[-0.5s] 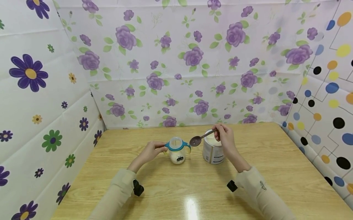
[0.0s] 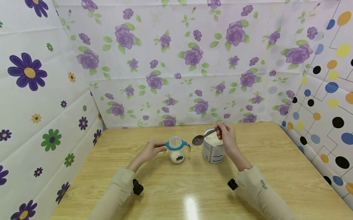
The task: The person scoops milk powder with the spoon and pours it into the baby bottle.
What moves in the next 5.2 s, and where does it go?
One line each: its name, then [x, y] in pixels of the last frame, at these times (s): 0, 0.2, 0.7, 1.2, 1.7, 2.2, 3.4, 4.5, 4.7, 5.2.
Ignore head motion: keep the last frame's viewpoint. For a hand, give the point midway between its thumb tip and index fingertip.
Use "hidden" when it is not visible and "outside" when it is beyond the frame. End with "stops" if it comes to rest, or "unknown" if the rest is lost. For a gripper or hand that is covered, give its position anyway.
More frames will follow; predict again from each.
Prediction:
brown spoon: [205, 136] [206, 135] [210, 132] [212, 132] [214, 131] [215, 130] [222, 130] [218, 128] [216, 128] [214, 131]
right hand: [214, 126] [215, 125] [219, 123] [221, 122] [222, 121] [223, 119] [224, 120] [216, 121] [213, 122] [212, 126]

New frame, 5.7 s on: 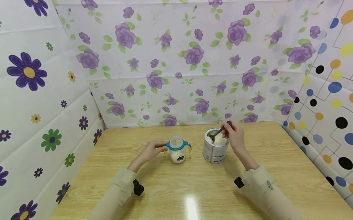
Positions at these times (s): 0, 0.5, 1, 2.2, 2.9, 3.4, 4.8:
brown spoon: [218, 132] [222, 131] [223, 130] [225, 127] [223, 125] [221, 125] [215, 127]
right hand: [219, 124] [226, 122] [228, 122] [232, 121] [231, 120] [228, 120] [222, 121]

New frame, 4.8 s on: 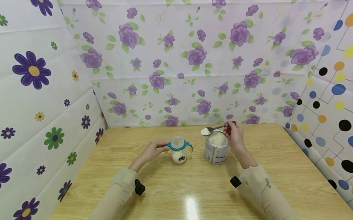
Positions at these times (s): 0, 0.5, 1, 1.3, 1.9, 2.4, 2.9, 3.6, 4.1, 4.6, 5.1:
brown spoon: [217, 128] [215, 128] [213, 129] [211, 128] [210, 130] [208, 129] [207, 130] [204, 130] [202, 130] [200, 131] [196, 131]
right hand: [224, 121] [222, 122] [220, 123] [218, 123] [216, 123] [215, 123] [213, 123] [211, 124] [208, 124] [206, 124] [201, 124]

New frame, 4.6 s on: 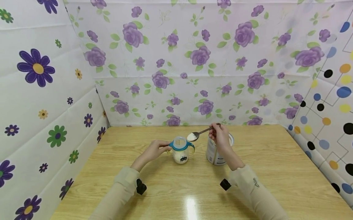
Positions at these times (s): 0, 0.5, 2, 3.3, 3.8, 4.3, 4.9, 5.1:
brown spoon: [203, 131] [199, 131] [188, 140] [188, 144] [190, 139] [192, 136] [195, 136] [197, 135]
right hand: [209, 125] [204, 124] [185, 138] [184, 144] [187, 137] [195, 131] [200, 128] [201, 128]

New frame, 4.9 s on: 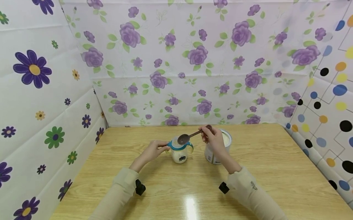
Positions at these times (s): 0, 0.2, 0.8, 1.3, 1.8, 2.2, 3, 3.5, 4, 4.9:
brown spoon: [193, 135] [195, 135] [199, 134] [200, 134] [202, 132] [204, 131] [210, 130] [213, 129] [217, 128] [222, 128]
right hand: [198, 127] [199, 127] [203, 126] [205, 126] [208, 124] [210, 124] [216, 123] [219, 122] [224, 121] [227, 121]

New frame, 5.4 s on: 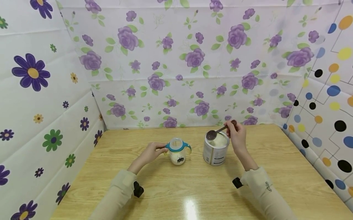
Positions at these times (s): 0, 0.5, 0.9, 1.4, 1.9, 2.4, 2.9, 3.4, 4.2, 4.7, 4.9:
brown spoon: [220, 130] [221, 131] [221, 131] [217, 136] [216, 136] [217, 134] [221, 133] [223, 130] [221, 129] [217, 129] [215, 130]
right hand: [223, 123] [222, 124] [219, 125] [214, 130] [213, 130] [217, 128] [225, 125] [229, 123] [226, 123] [222, 123] [221, 123]

